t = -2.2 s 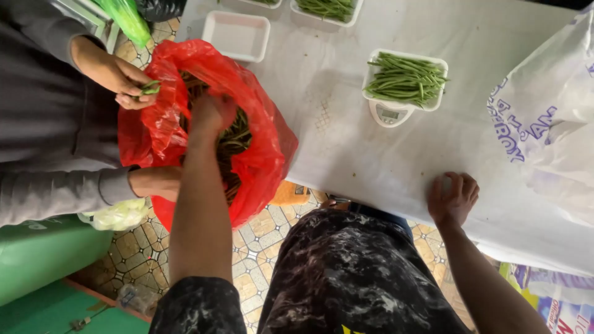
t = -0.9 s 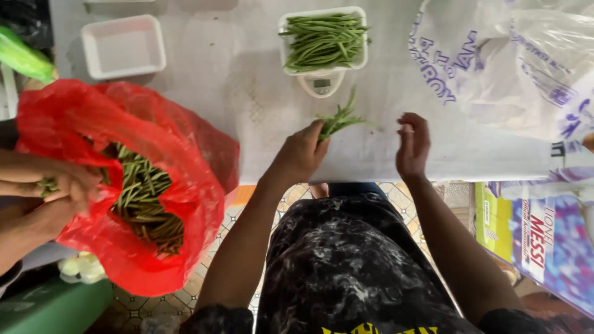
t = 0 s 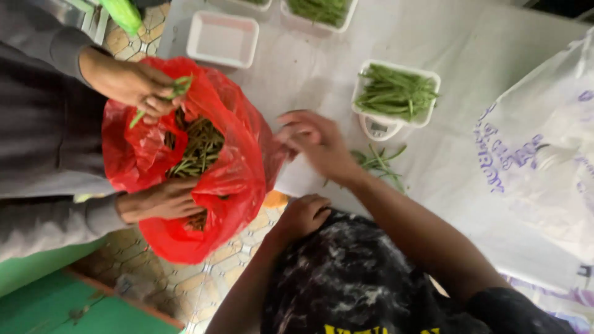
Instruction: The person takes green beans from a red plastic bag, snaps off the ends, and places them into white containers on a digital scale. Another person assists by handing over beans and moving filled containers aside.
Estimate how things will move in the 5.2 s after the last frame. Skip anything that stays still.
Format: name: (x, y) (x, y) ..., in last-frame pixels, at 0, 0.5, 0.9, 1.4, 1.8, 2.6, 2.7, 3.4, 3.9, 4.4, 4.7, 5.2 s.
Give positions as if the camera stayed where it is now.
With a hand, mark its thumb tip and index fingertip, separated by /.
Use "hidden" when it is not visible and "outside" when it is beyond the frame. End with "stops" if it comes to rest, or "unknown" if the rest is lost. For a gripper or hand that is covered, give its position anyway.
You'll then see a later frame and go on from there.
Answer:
small bunch of green beans: hidden hidden hidden (209, 120) (226, 129) (414, 105) (413, 89) hidden hidden hidden hidden hidden
left hand: (331, 212)/(331, 202) (318, 213)/(321, 202) (316, 213)/(319, 202) (322, 212)/(325, 201) (327, 205)/(322, 204) (395, 109)/(403, 106) (403, 83)/(404, 85) (417, 103)/(425, 75) (442, 110)/(434, 102) (364, 170)/(371, 168) (369, 162)/(367, 164) (390, 136)/(393, 133)
right hand: (286, 136)/(280, 119) (185, 120)/(185, 82) (186, 133)/(187, 103) (208, 133)/(204, 107) (216, 132)/(206, 123) (418, 113)/(419, 98) (414, 133)/(447, 94) (432, 175)/(432, 167) (408, 175)/(415, 165) (392, 184)/(390, 177) (402, 189)/(413, 162) (425, 157)/(424, 151)

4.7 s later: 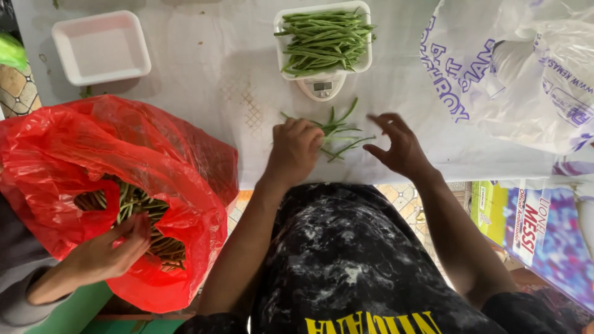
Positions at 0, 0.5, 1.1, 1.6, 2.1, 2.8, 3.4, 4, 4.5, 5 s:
green bean: hidden (344, 107) (333, 23) (330, 26) (330, 26) hidden hidden hidden hidden hidden
left hand: (320, 137)/(320, 139) (327, 109)/(330, 104) (309, 32)/(312, 32) (316, 34)/(313, 19) (326, 135)/(330, 135) (277, 216)/(279, 211) (287, 199)/(289, 194) (280, 122)/(283, 120) (275, 69)/(269, 66) (269, 101)/(270, 98)
right hand: (366, 148)/(367, 117) (375, 112)/(373, 105) (358, 20)/(361, 21) (378, 15)/(384, 4) (337, 132)/(339, 136) (133, 248)/(102, 184) (195, 225)/(183, 208) (384, 99)/(380, 100) (376, 48)/(375, 38) (394, 81)/(389, 77)

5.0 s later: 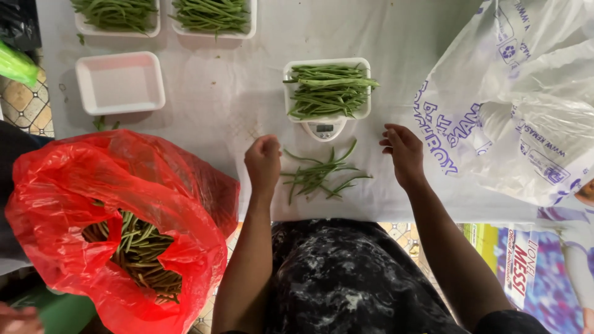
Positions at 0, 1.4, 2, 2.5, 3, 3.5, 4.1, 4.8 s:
white foam tray filled with green beans: (328, 89) (329, 90) (329, 90) (329, 91) (330, 92) (327, 62) (316, 18) (308, 12)
left hand: (275, 142)/(276, 139) (285, 115)/(281, 110) (281, 113)/(278, 110) (284, 122)/(283, 119) (286, 122)/(285, 113) (282, 89)/(283, 82) (273, 47)/(273, 41) (254, 44)/(255, 48)
right hand: (391, 131)/(386, 126) (375, 101)/(373, 96) (373, 106)/(372, 100) (373, 113)/(370, 106) (365, 112)/(366, 102) (361, 81)/(362, 71) (346, 31)/(349, 24) outside

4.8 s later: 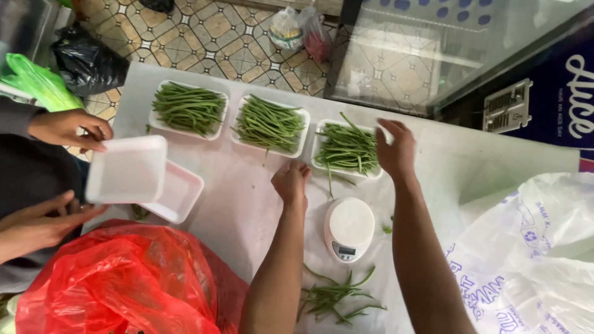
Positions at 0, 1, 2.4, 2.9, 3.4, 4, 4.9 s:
white foam tray: hidden hidden (215, 189) (344, 224) (357, 220) stops
long curved green bean: hidden hidden hidden hidden hidden (371, 316) (357, 248)
left hand: (297, 162)/(296, 162) (335, 177)/(336, 175) (307, 229)/(310, 225) (288, 224)/(294, 215) (319, 256)/(308, 246) (340, 325)/(345, 316) (342, 238)/(342, 232)
right hand: (378, 129)/(377, 119) (349, 121)/(344, 115) (250, 202)/(256, 165) (375, 212)/(377, 192) (399, 256)/(397, 258) (394, 318)/(389, 313) (375, 260)/(372, 256)

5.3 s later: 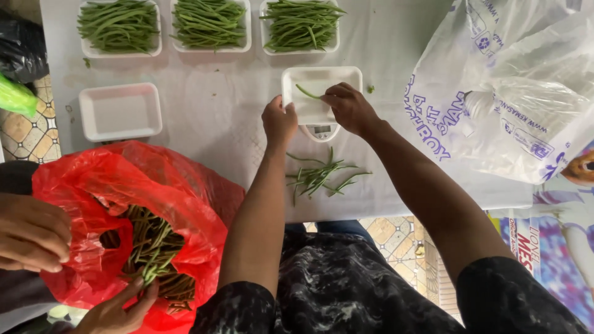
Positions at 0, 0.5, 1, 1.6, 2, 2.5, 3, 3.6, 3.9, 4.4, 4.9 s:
long curved green bean: (311, 95) (311, 101) (324, 99) stops
green bean: hidden hidden hidden (318, 156) (302, 148) (312, 133) (320, 112) (328, 111) stops
green bean: hidden hidden hidden hidden (286, 135) (284, 118) (276, 127) (316, 98) stops
left hand: (290, 106)/(283, 100) (290, 110)/(290, 108) (317, 164)/(314, 168) (319, 157)/(321, 155) (291, 135)/(291, 130) (292, 120)/(291, 115) (280, 131)/(276, 126) (316, 91)/(311, 98) (322, 166)/(315, 161) (313, 173)/(311, 173) (320, 114)/(318, 117)
right hand: (329, 97)/(322, 100) (327, 102)/(319, 105) (342, 149)/(339, 144) (352, 158)/(350, 154) (365, 158)/(366, 146) (325, 143)/(319, 139) (338, 113)/(337, 92) (370, 146)/(372, 139) (351, 162)/(350, 151) (340, 126)/(339, 124) (364, 138)/(364, 131)

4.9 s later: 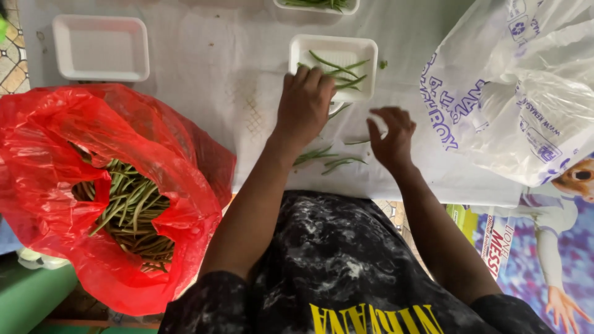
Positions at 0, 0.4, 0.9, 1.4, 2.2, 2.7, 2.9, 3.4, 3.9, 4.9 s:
left hand: (330, 88)/(327, 91) (278, 104)/(281, 108) (304, 136)/(307, 137) (304, 129)/(306, 129) (331, 81)/(345, 73) (343, 156)/(346, 147) (350, 137)/(350, 137) (314, 110)/(310, 114) (310, 139)/(307, 142) (337, 79)/(332, 51)
right hand: (370, 121)/(372, 113) (356, 122)/(356, 122) (325, 76)/(317, 66) (322, 82)/(315, 76) (372, 131)/(378, 120) (366, 144)/(368, 144) (351, 140)/(351, 135) (332, 160)/(330, 145) (350, 150)/(350, 148) (351, 158)/(356, 145)

